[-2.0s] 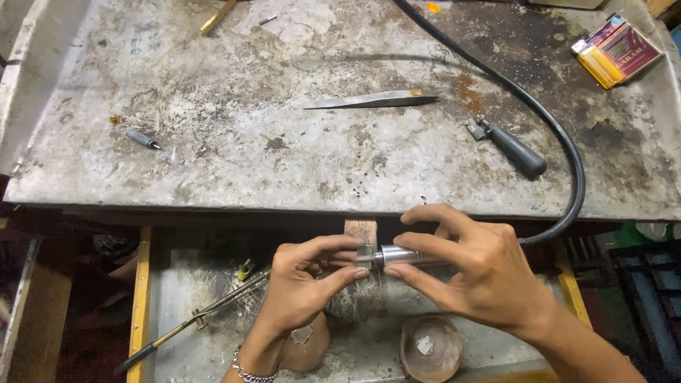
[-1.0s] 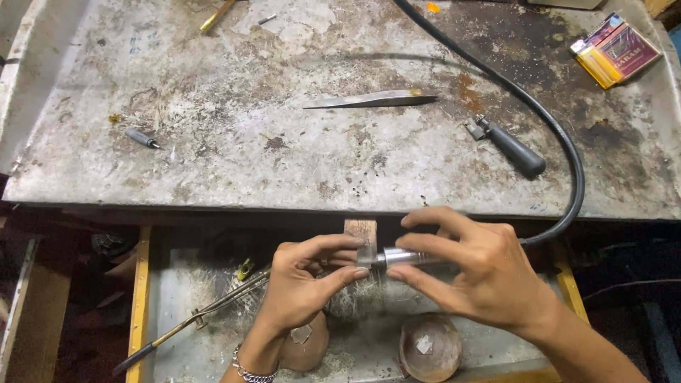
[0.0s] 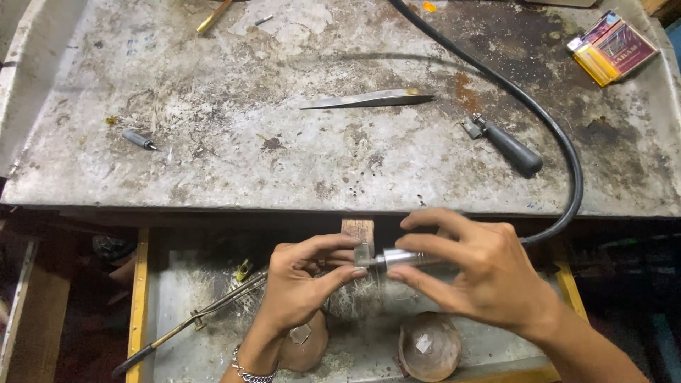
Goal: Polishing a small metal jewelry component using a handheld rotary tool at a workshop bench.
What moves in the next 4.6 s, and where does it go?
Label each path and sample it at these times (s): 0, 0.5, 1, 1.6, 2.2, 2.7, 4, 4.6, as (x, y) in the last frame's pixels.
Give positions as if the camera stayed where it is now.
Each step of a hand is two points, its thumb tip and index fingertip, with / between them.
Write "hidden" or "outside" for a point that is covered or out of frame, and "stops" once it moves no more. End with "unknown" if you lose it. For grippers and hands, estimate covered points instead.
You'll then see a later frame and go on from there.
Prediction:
small square metal jewelry plate: (363, 254) (361, 255) (362, 258) (357, 251) (348, 247) (361, 253) stops
left hand: (363, 274)/(357, 241) (364, 277)/(358, 240) (364, 279)/(358, 244) (350, 251)/(363, 256) (346, 255)/(348, 235) (366, 272)/(361, 237) (362, 276)/(358, 242) (363, 275)/(360, 244)
right hand: (393, 276)/(400, 248) (392, 278)/(398, 250) (390, 283)/(397, 253) (399, 264)/(413, 239) (401, 267)/(410, 238) (396, 266)/(406, 237) (389, 272)/(398, 242) (388, 279)/(396, 248)

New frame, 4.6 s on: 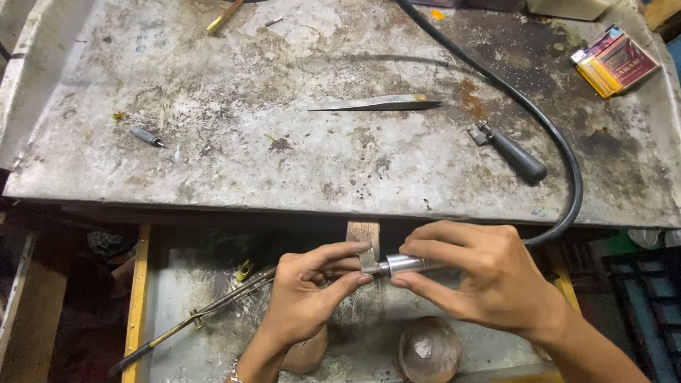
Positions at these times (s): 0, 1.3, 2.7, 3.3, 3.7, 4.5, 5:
silver rotary tool handpiece with black flexible shaft: (417, 264) (419, 267) (425, 264) (420, 265) (423, 255) (417, 253) (422, 250)
right hand: (396, 282)/(404, 252) (398, 285)/(407, 255) (404, 282)/(412, 253) (399, 283)/(407, 253) (401, 273)/(412, 243) (395, 267)/(404, 242) (400, 265)/(410, 239)

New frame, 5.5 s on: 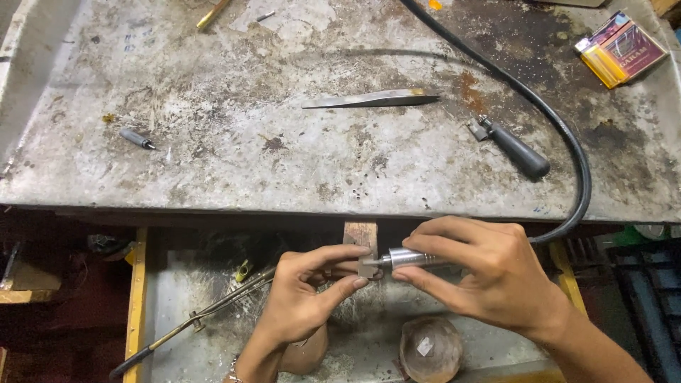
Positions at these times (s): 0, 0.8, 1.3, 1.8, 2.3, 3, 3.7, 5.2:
silver rotary tool handpiece with black flexible shaft: (419, 257) (419, 254) (412, 261) (412, 266) (417, 266) (454, 231) (472, 237) (466, 228)
small square metal jewelry plate: (367, 267) (365, 270) (365, 266) (364, 264) (362, 266) (367, 275) (404, 324) hidden
left hand: (366, 281)/(367, 250) (367, 284)/(368, 253) (367, 283)/(366, 252) (367, 281)/(366, 248) (364, 281)/(364, 250) (365, 276)/(375, 284) (405, 323)/(406, 333) (448, 267)/(453, 264)
right hand: (398, 274)/(408, 246) (398, 270)/(408, 242) (391, 278)/(403, 250) (390, 283)/(401, 254) (394, 285)/(404, 256) (429, 241)/(446, 219) (441, 253)/(448, 226) (457, 241)/(447, 218)

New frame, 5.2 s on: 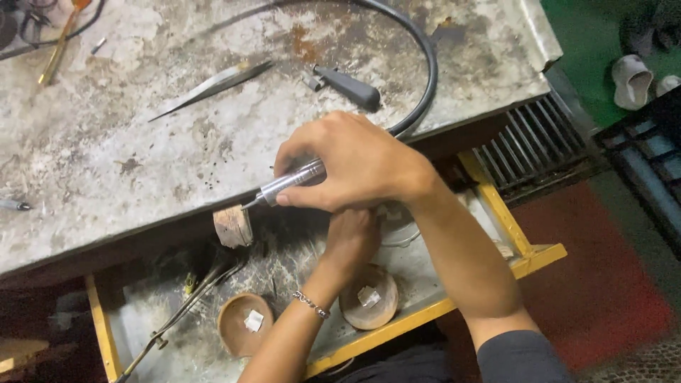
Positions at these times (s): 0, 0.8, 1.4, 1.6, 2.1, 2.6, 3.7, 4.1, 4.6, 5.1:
silver rotary tool handpiece with black flexible shaft: (295, 181) (290, 182) (253, 209) (253, 205) (261, 203) (260, 202) (262, 204) (261, 206) stops
left hand: (371, 215)/(376, 210) (352, 257)/(368, 238) (228, 244)/(235, 230) (218, 244)/(225, 226) (213, 242)/(233, 231) (222, 242)/(228, 226) (234, 235)/(240, 226) (231, 235)/(239, 226) stops
right hand: (280, 197)/(279, 178) (273, 206)/(272, 188) (237, 231)/(237, 213) (239, 226)/(236, 207) (249, 228)/(246, 210) (245, 225)/(243, 209) (238, 229)/(247, 208) (243, 231)/(244, 213) (248, 229)/(247, 210) (250, 231)/(248, 210)

